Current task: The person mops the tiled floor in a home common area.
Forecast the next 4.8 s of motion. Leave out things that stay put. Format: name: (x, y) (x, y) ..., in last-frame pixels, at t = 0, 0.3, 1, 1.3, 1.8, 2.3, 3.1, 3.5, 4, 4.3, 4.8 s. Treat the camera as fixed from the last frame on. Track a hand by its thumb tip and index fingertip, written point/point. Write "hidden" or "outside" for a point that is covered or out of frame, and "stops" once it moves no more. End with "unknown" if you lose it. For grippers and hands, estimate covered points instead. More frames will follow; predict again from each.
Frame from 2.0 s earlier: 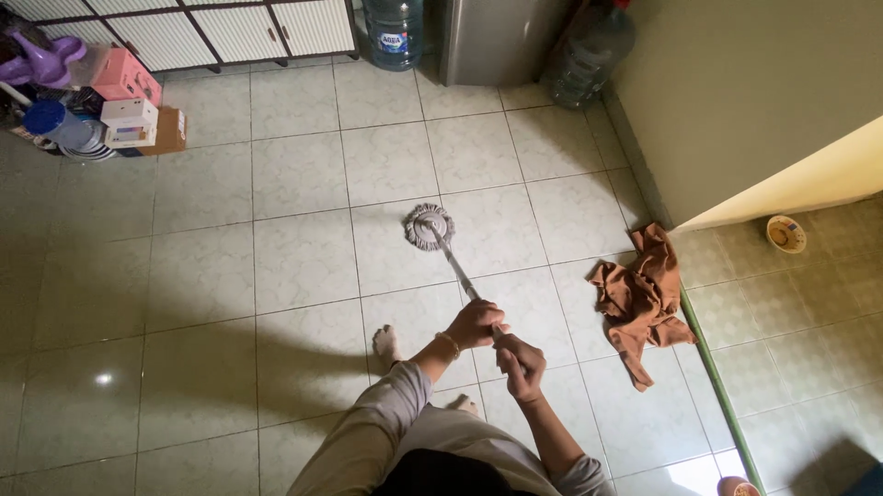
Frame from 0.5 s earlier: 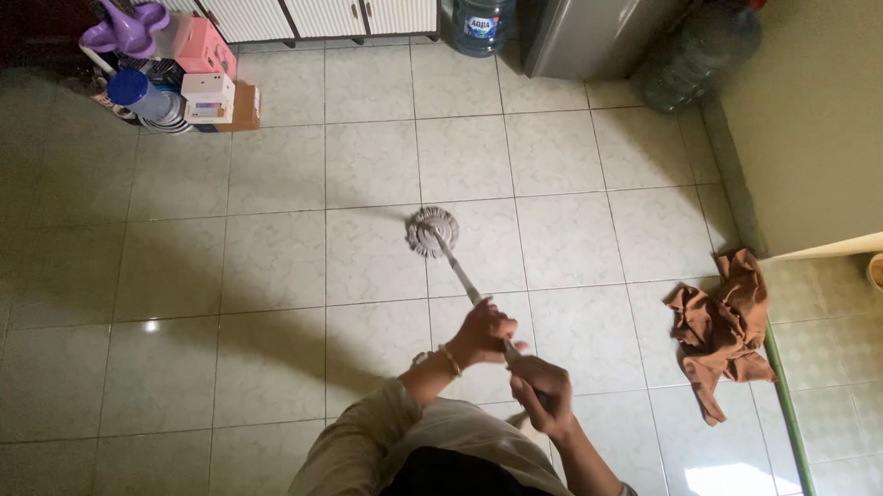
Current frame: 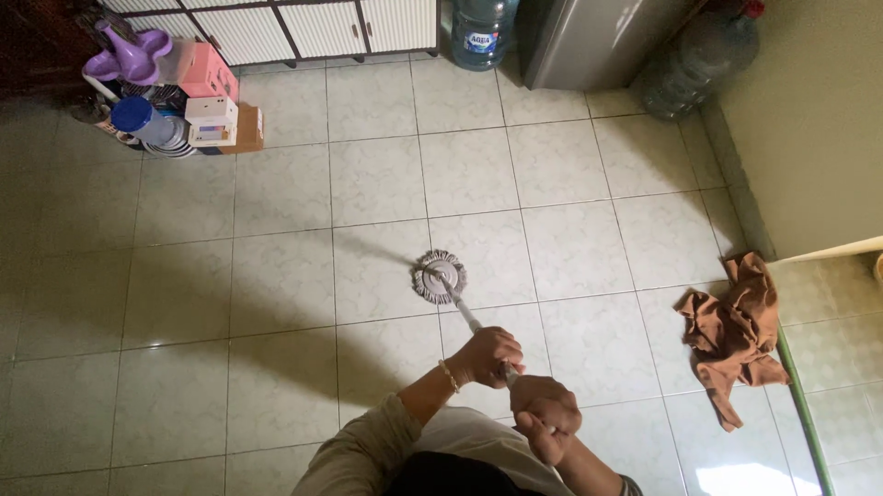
spin mop with round head and metal handle: (468, 316) (448, 250) (478, 315) (475, 271) (516, 241) (619, 309) (576, 219) (660, 276) (605, 218) (636, 239) (632, 222)
left hand: (521, 369)/(500, 366) (484, 303)/(480, 300) (537, 392)/(520, 388) (519, 337)/(503, 337) (559, 306)/(548, 302) (679, 394)/(658, 380) (606, 275)/(596, 274) (724, 357)/(697, 351) (620, 281)/(614, 270) (685, 313)/(670, 286) (663, 293)/(650, 294)
right hand: (523, 413)/(535, 425) (481, 338)/(482, 343) (525, 426)/(532, 434) (508, 369)/(514, 378) (571, 331)/(576, 341) (786, 430)/(777, 437) (653, 299)/(651, 314) (837, 369)/(802, 383) (653, 303)/(654, 312) (722, 331)/(729, 349) (734, 317)/(725, 329)

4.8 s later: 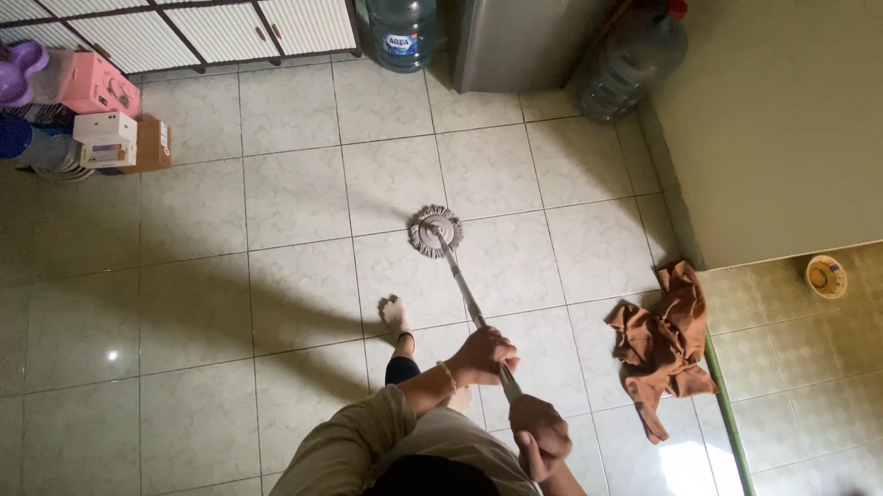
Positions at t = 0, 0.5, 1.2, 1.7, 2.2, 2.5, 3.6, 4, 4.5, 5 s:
spin mop with round head and metal handle: (466, 295) (449, 206) (410, 155) (409, 148) (373, 149) (354, 119) (369, 161) (370, 126) (398, 167) (383, 131)
left hand: (512, 362)/(499, 365) (492, 267)/(478, 265) (459, 210)/(450, 211) (476, 200)/(459, 206) (441, 194)/(430, 197) (405, 161)/(398, 164) (442, 189)/(427, 199) (420, 177)/(411, 175) (473, 217)/(453, 223) (424, 185)/(419, 181)
right hand: (524, 433)/(523, 439) (485, 287)/(483, 298) (456, 212)/(450, 218) (465, 178)/(467, 199) (424, 164)/(436, 184) (390, 156)/(397, 169) (415, 171)/(438, 194) (402, 180)/(413, 194) (445, 177)/(466, 203) (411, 186)/(417, 197)

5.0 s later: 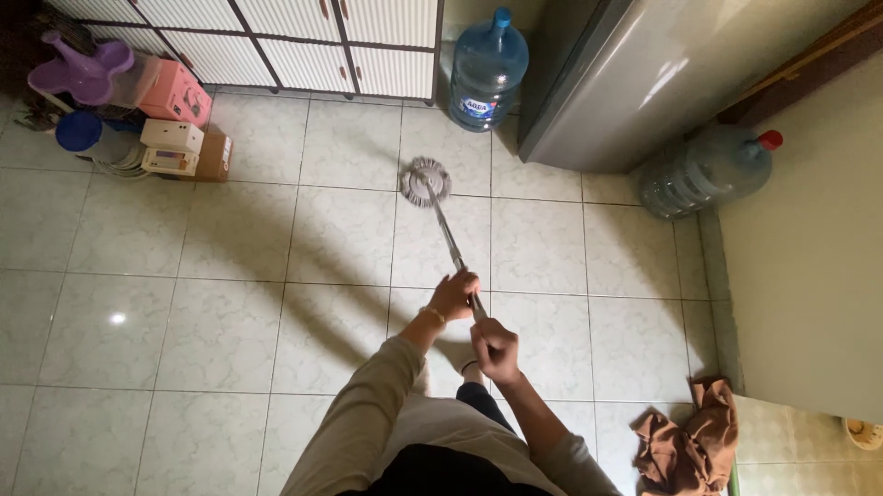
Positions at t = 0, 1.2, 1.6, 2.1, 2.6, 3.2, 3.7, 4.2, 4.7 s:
spin mop with round head and metal handle: (453, 245) (504, 243) (560, 264) (602, 234) (560, 166) (574, 129) (567, 127) (599, 136) (577, 147)
left hand: (481, 298)/(476, 294) (519, 308)/(526, 285) (610, 336)/(594, 328) (634, 298)/(631, 299) (583, 228)/(573, 222) (595, 198)/(584, 200) (583, 195)/(574, 192) (623, 200)/(610, 202) (582, 221)/(576, 217)
right hand: (477, 330)/(481, 343) (544, 323)/(540, 326) (647, 350)/(642, 361) (721, 305)/(710, 317) (604, 230)/(615, 245) (622, 177)/(625, 191) (604, 184)/(612, 201) (666, 185)/(660, 196) (615, 205)/(617, 218)

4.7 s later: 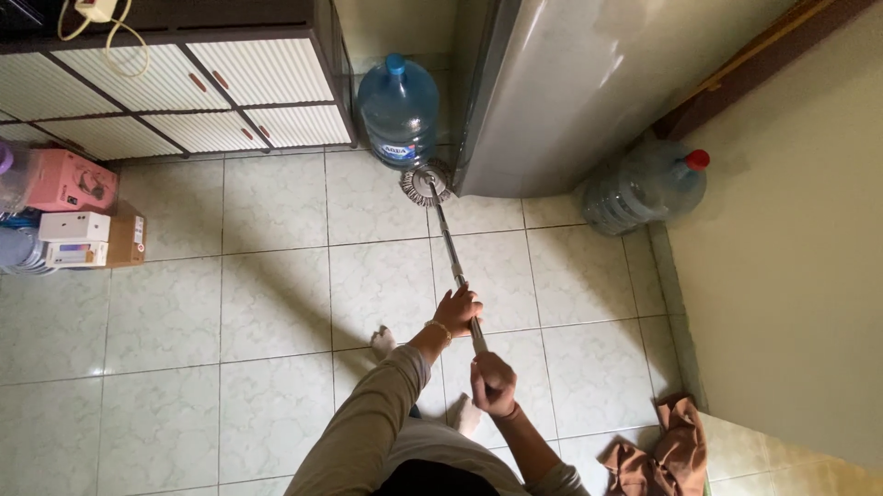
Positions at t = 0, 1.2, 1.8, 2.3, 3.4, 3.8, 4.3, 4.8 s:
spin mop with round head and metal handle: (454, 259) (558, 292) (405, 236) (366, 184) (371, 186) (361, 225) (314, 176) (325, 201)
left hand: (481, 322)/(475, 317) (590, 349)/(571, 343) (473, 270)/(455, 275) (429, 227)/(418, 226) (436, 232)/(424, 237) (441, 254)/(428, 269) (376, 234)/(365, 205) (407, 243)/(386, 249)
right hand: (474, 362)/(478, 377) (580, 382)/(576, 385) (467, 276)/(470, 300) (414, 240)/(418, 252) (422, 244)/(429, 255) (427, 256)/(423, 256) (345, 223)/(346, 226) (386, 260)/(383, 258)

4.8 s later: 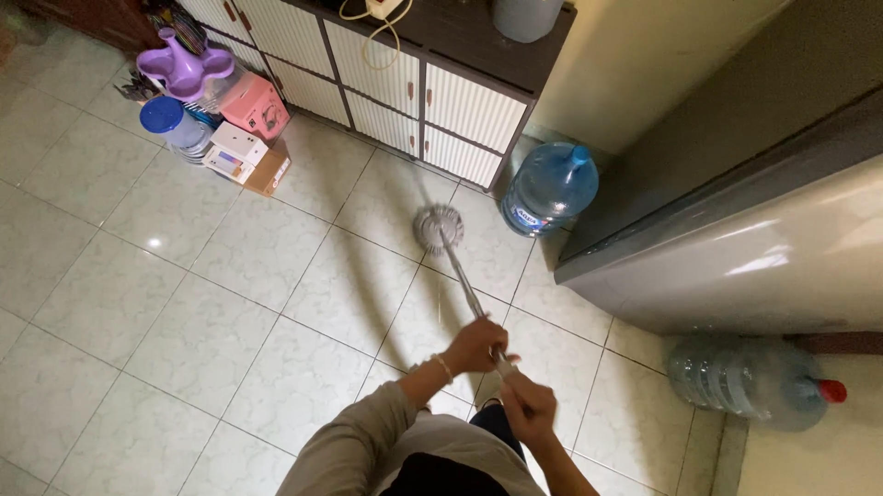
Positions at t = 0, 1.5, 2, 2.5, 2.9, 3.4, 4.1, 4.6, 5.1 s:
spin mop with round head and metal handle: (466, 288) (430, 306) (344, 383) (368, 394) (404, 354) (392, 279) (453, 303) (385, 242) (332, 199)
left hand: (517, 361)/(494, 355) (489, 343)/(468, 346) (426, 376)/(412, 387) (464, 386)/(448, 393) (481, 369)/(464, 375) (442, 307)/(435, 296) (521, 329)/(508, 340) (443, 267)/(433, 273) (389, 229)/(382, 229)
right hand: (505, 387)/(504, 383) (505, 395)/(500, 403) (455, 401)/(468, 425) (517, 438)/(510, 441) (504, 483)/(512, 476) (474, 334)/(479, 357) (581, 371)/(578, 391) (458, 283)/(459, 305) (388, 226)/(385, 241)

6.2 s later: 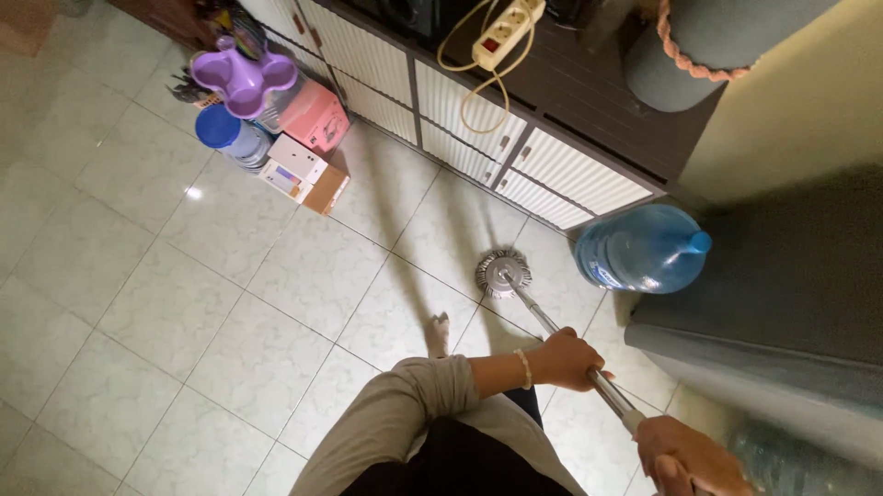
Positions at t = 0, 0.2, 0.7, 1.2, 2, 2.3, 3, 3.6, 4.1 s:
spin mop with round head and metal handle: (544, 320) (513, 285) (418, 214) (430, 206) (433, 206) (440, 198) (526, 250) (581, 297) (520, 307)
left hand: (604, 381)/(580, 378) (575, 333)/(552, 334) (453, 264)/(449, 243) (470, 270)/(468, 234) (461, 263)/(460, 234) (469, 266)/(467, 230) (566, 324)/(556, 291) (603, 367)/(603, 342) (574, 363)/(563, 354)

